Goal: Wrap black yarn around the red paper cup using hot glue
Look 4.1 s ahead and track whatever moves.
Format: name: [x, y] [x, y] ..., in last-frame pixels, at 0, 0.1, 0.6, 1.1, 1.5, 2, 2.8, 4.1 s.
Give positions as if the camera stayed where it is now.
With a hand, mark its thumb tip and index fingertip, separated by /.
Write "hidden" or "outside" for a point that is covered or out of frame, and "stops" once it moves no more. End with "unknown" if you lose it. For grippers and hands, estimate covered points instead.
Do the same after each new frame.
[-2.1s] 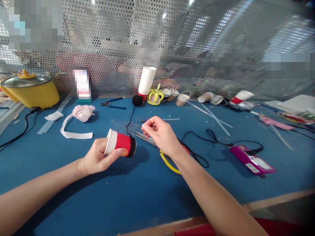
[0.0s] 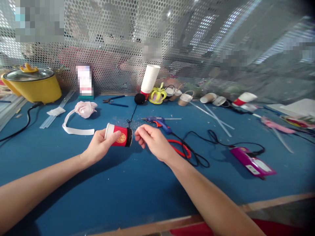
red paper cup: [119, 136] [119, 136] [117, 139] [121, 142] [125, 150] [112, 132] [112, 133] [117, 140]
blue hot glue gun: [159, 123] [159, 123] [159, 123] [159, 123] [159, 123] [159, 123] [159, 123] [163, 116]
left hand: [120, 132]/[120, 138] [121, 133]/[121, 139] [120, 125]/[123, 134] [127, 140]/[125, 145] [132, 149]/[120, 157] [117, 121]/[116, 126] [117, 124]/[115, 129] [122, 132]/[113, 141]
right hand: [136, 129]/[136, 137] [133, 131]/[135, 140] [128, 144]/[136, 149] [135, 129]/[131, 139] [119, 135]/[119, 136] [132, 141]/[132, 136] unknown

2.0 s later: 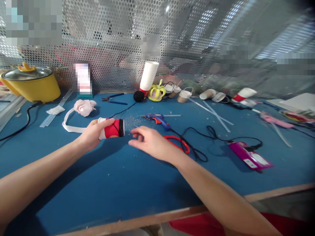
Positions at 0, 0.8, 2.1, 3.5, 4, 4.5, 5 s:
red paper cup: [112, 128] [112, 130] [117, 136] stops
blue hot glue gun: [157, 119] [157, 119] [161, 112] [147, 139] [146, 142] [146, 142] [144, 145]
left hand: [116, 118]/[115, 123] [116, 121]/[114, 126] [121, 129]/[113, 137] stops

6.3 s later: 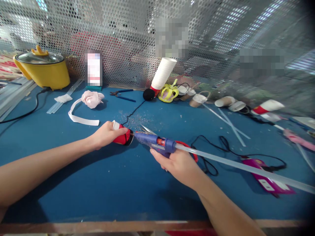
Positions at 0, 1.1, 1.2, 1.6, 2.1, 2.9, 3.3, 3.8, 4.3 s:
blue hot glue gun: [157, 142] [158, 139] [158, 138] [157, 137] [156, 137] [156, 147] [154, 151] [158, 143] [154, 136]
right hand: [152, 150]/[154, 159] [152, 145]/[160, 157] [152, 145]/[160, 157] [151, 145]/[159, 155] [151, 145]/[157, 156] [153, 153]/[152, 154] [154, 155]/[151, 158] [151, 151]/[153, 156] [149, 144]/[151, 151]

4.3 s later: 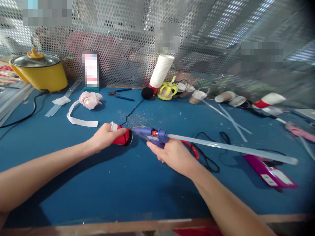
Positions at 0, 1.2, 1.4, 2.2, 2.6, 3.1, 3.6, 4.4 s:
red paper cup: [121, 135] [123, 132] [124, 134] [126, 139] [126, 138] [127, 138] [126, 138] [121, 131]
blue hot glue gun: [153, 136] [171, 122] stops
black yarn strand: [131, 113] [131, 113] [133, 114] [140, 118] [140, 118] [139, 117] [139, 117] [140, 109]
left hand: [126, 129]/[114, 135] [128, 132]/[116, 139] [129, 137]/[117, 143] [131, 136]/[123, 142] [131, 140]/[123, 145] [131, 142]/[121, 147] [131, 143]/[123, 147] [126, 122]/[125, 128]
right hand: [148, 144]/[151, 150] [151, 115]/[159, 124] unknown

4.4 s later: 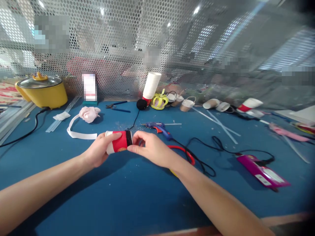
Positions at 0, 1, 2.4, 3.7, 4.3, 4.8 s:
red paper cup: [119, 142] [126, 151] [122, 148] stops
blue hot glue gun: [160, 128] [160, 128] [159, 126] [154, 150] [153, 153] [154, 156]
black yarn strand: [135, 120] [137, 127] [134, 128] stops
left hand: [123, 132]/[123, 138] [132, 150]/[128, 155] [125, 140]/[116, 151] [124, 139]/[114, 148] stops
right hand: [128, 145]/[135, 145] [142, 137]/[129, 136] [162, 131]/[163, 128] [152, 156]/[153, 161] [154, 158]/[150, 162] [153, 161]/[151, 164]

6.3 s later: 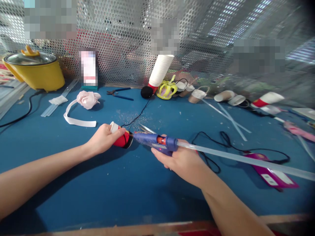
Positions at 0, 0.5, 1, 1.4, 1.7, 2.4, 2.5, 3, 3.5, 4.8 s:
red paper cup: [122, 136] [122, 136] [121, 137] [122, 137] [121, 133] [118, 125] [119, 128] [120, 133] [124, 137] [123, 136]
blue hot glue gun: [158, 142] [156, 150] [157, 140] [156, 134] [174, 118] [176, 121] stops
black yarn strand: [137, 117] [137, 117] [137, 117] [137, 117] [137, 117] [137, 117] [136, 108] [140, 115] [139, 117] [139, 112]
left hand: [126, 129]/[115, 139] [125, 128]/[115, 137] [126, 129]/[115, 140] [126, 131]/[116, 141] [124, 128]/[114, 138] [120, 120]/[109, 132] [123, 125]/[109, 136] [125, 124]/[120, 133] [128, 132]/[122, 141] [125, 135]/[116, 147]
right hand: [153, 149]/[156, 154] [157, 153]/[153, 158] [152, 147]/[156, 154] [150, 143]/[153, 147] [164, 126]/[168, 125] [144, 112]/[143, 121] [131, 111]/[124, 122] [137, 108]/[137, 114] [135, 110]/[135, 115] [129, 118]/[130, 125]

